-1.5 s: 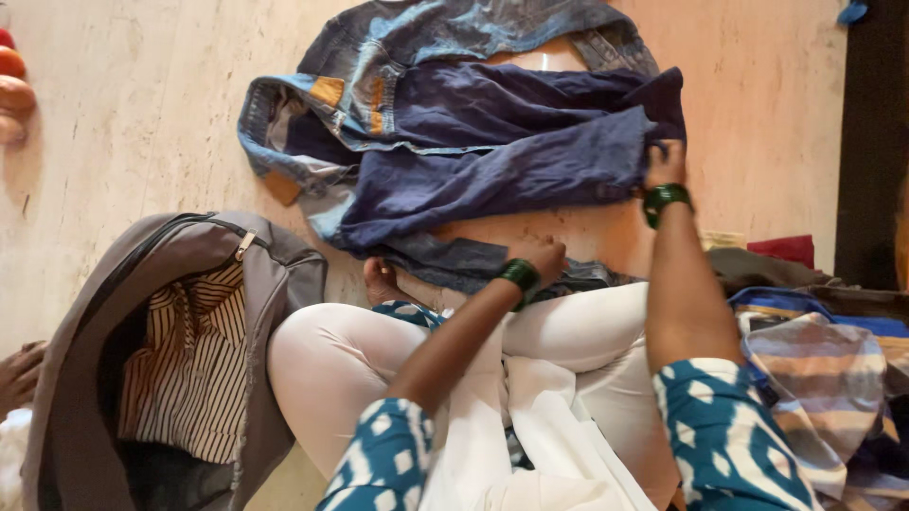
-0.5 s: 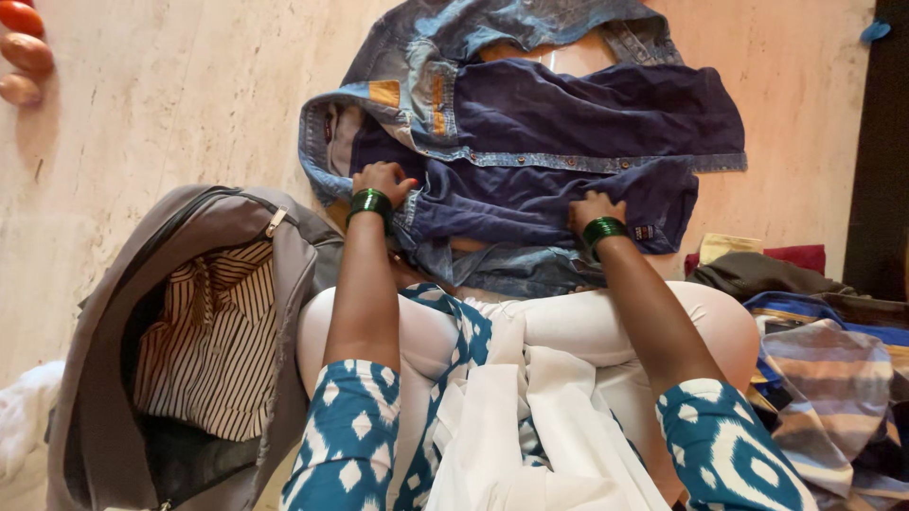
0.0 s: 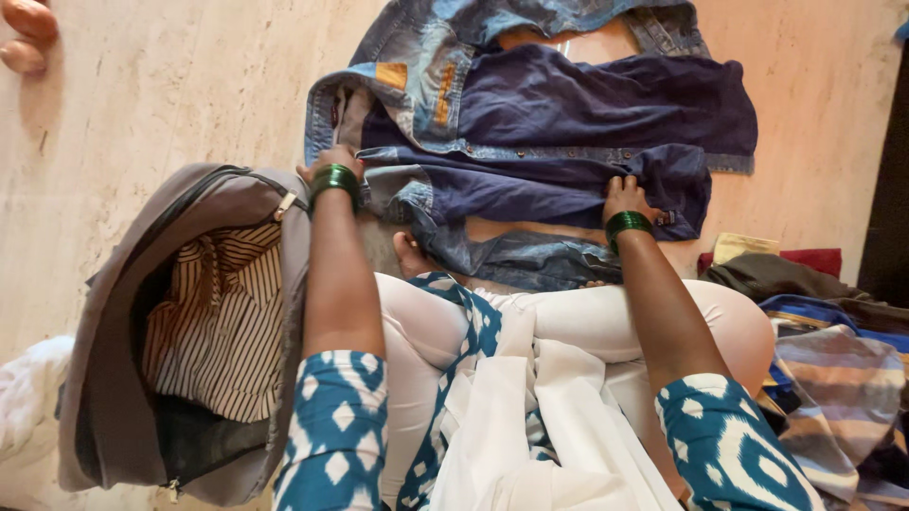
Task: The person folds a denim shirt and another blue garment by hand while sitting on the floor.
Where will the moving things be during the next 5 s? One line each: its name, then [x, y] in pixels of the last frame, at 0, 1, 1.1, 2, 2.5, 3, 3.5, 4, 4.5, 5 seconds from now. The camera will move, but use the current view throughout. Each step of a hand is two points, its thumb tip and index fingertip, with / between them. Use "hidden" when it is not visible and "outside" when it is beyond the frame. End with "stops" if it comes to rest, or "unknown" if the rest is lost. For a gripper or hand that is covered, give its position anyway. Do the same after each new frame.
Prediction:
navy and denim button-up shirt: [525, 145] [534, 144] [536, 146] [538, 147] [517, 139] [541, 150] [545, 150] [555, 145] [552, 150] [526, 131]
left hand: [367, 159]/[358, 153] [402, 147]/[397, 135] [403, 148]/[395, 128] [412, 116]/[397, 124] [372, 112]/[350, 103] [516, 203]/[515, 165] [467, 204]/[470, 197] [529, 256]/[522, 253] [463, 224]/[464, 198] [448, 177]/[426, 159]
right hand: [609, 193]/[611, 183] [720, 178]/[723, 181] [715, 180]/[717, 186] [727, 185]/[746, 191] [743, 178]/[757, 182] [670, 175]/[704, 160] [663, 213]/[677, 198] [614, 226]/[611, 223] [671, 215]/[674, 207] [613, 201]/[652, 167]

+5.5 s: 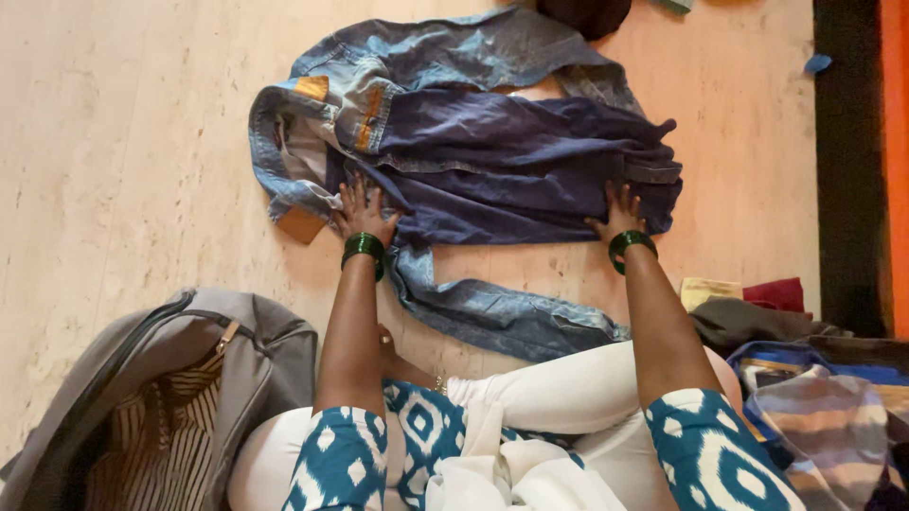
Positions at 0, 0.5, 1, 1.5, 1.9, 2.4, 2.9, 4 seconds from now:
navy and denim button-up shirt: [469, 168] [461, 171] [483, 202] [484, 207] [481, 204] [480, 206] [480, 208] [472, 219]
left hand: [400, 218]/[378, 186] [389, 253]/[384, 230] [352, 277]/[353, 269] [529, 337]/[539, 311] [534, 342]/[554, 324] [533, 341]/[559, 326] [534, 339]/[560, 325] [542, 348]/[529, 348]
right hand: [583, 223]/[609, 178] [604, 229]/[638, 193] [620, 319]/[627, 294] [651, 238]/[663, 243] [671, 201]/[678, 200] [608, 229]/[621, 245] [624, 214]/[617, 225] [633, 255]/[632, 235]

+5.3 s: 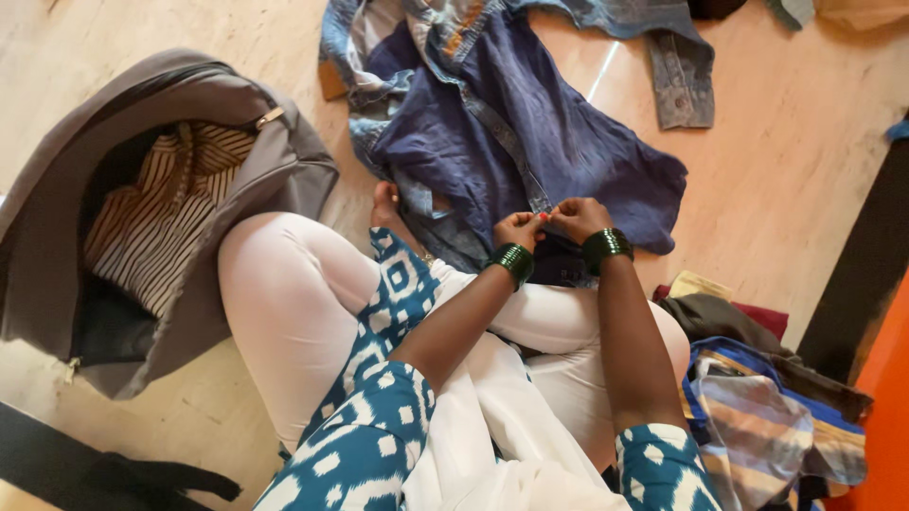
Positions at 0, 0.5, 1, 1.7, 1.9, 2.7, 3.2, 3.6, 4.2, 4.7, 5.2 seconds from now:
navy and denim button-up shirt: [497, 128] [486, 131] [493, 141] [487, 143] [486, 143] [491, 146] [491, 147] [497, 159] [493, 138] [480, 144] [479, 142]
left hand: [543, 212]/[539, 217] [548, 203]/[548, 205] [535, 197]/[544, 194] [540, 220]/[537, 214] [544, 213]/[526, 193] [520, 217]/[522, 217] [515, 187]/[514, 195] [502, 211]/[500, 211] [480, 217]/[482, 213] [482, 218]/[480, 216] [472, 213]/[462, 211]
right hand: [551, 215]/[557, 213] [556, 207]/[558, 204] [569, 197]/[581, 181] [566, 194]/[562, 195] [562, 190]/[557, 192] [578, 193]/[576, 195] [573, 224]/[571, 228] [520, 210]/[523, 207] [492, 217]/[497, 212] [492, 216]/[498, 214] [476, 220]/[482, 209]

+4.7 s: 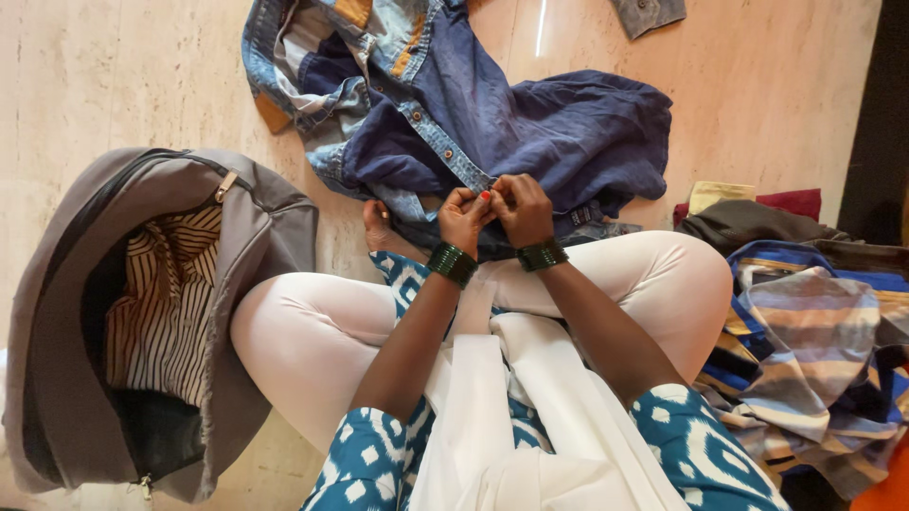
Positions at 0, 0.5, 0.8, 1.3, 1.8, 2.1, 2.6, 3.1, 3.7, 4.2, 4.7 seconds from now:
navy and denim button-up shirt: [457, 121] [457, 120] [457, 119] [454, 122] [456, 111] [458, 99] [468, 101] [469, 91] [463, 98] [465, 119] [474, 109]
left hand: [484, 194]/[482, 193] [473, 193]/[463, 195] [478, 192]/[472, 196] [444, 172]/[443, 168] [477, 185]/[477, 188] [467, 179]/[464, 179] [466, 175]/[467, 177] [476, 176]/[476, 181] [462, 178]/[459, 179] [440, 161]/[439, 159] [470, 165]/[469, 163]
right hand: [495, 191]/[501, 187] [481, 203]/[484, 190] [487, 198]/[488, 188] [491, 221]/[492, 216] [487, 193]/[493, 192] [478, 184]/[479, 176] [476, 179]/[481, 177] [484, 177]/[483, 179] [479, 196]/[473, 181] [482, 213]/[462, 203] [473, 176]/[476, 167]

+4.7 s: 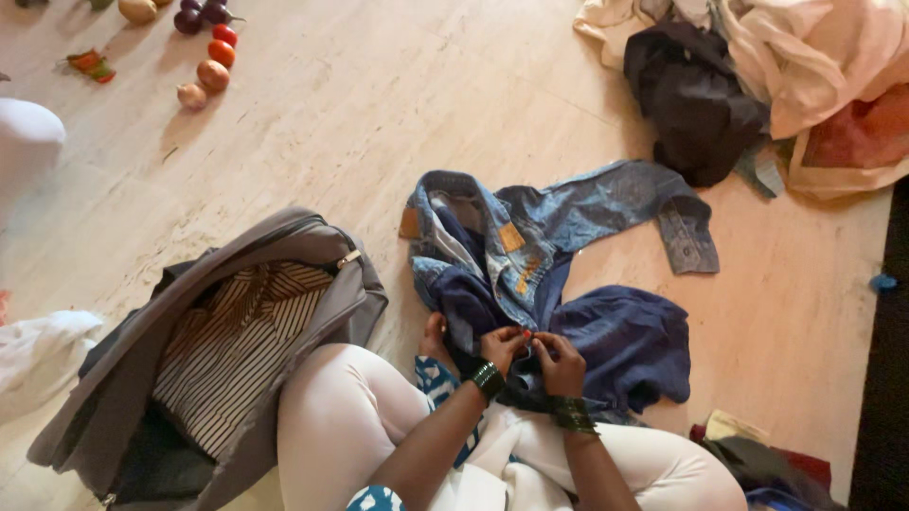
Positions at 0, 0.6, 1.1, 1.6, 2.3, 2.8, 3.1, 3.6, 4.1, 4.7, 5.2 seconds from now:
navy and denim button-up shirt: [547, 291] [548, 287] [557, 287] [559, 298] stops
left hand: [528, 332]/[527, 331] [523, 337]/[521, 335] [521, 329]/[521, 329] [528, 335]/[526, 332] [509, 306]/[510, 300] [521, 308]/[521, 300] [521, 310]/[520, 303] [518, 311]/[516, 304] [509, 312]/[506, 304] [504, 296]/[505, 292] [472, 263]/[459, 261]
right hand: [536, 340]/[540, 335] [537, 336]/[541, 336] [530, 353]/[538, 329] [541, 332]/[549, 320] [537, 324]/[543, 310] [531, 304]/[535, 302] [529, 306]/[534, 302] [527, 308]/[529, 304] [517, 315]/[519, 300] [579, 302]/[577, 299] [597, 324]/[596, 319]

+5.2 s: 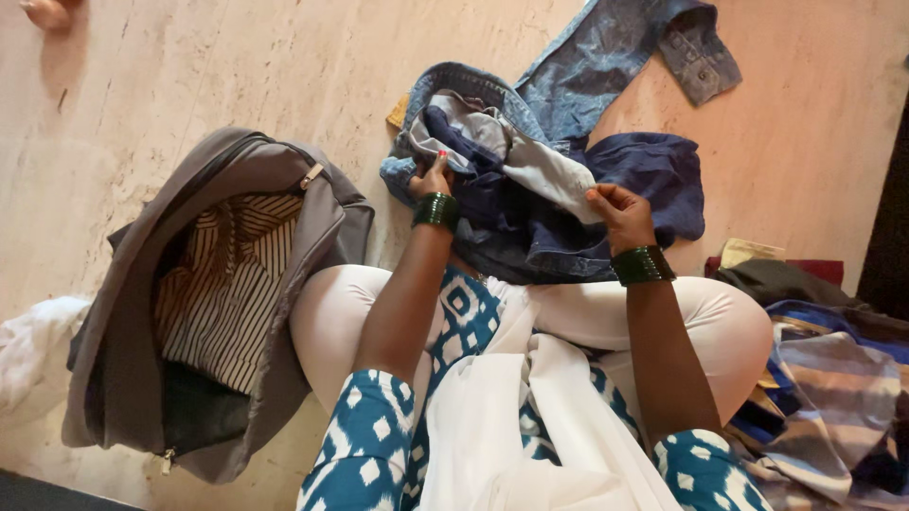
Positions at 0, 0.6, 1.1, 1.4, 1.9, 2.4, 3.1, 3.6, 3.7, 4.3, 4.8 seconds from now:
navy and denim button-up shirt: [547, 168] [552, 161] [547, 157] [550, 162] [553, 163] [554, 156] [554, 149] [559, 144] stops
left hand: [443, 147]/[428, 148] [507, 219]/[505, 179] [511, 215]/[499, 195] [513, 206]/[498, 193] [506, 198]/[497, 192] [514, 181]/[503, 178] [509, 184]/[506, 160] [506, 184]/[469, 139] [506, 183]/[471, 141] [513, 174]/[509, 169] [509, 176]/[508, 169]
right hand: [591, 194]/[590, 188] [539, 204]/[541, 208] [539, 207]/[535, 204] [544, 203]/[547, 203] [531, 205]/[546, 212] [520, 187]/[533, 196] [516, 187]/[523, 190] [527, 177]/[520, 182] [529, 176]/[521, 178] [516, 177]/[525, 176] [516, 186]/[524, 180]

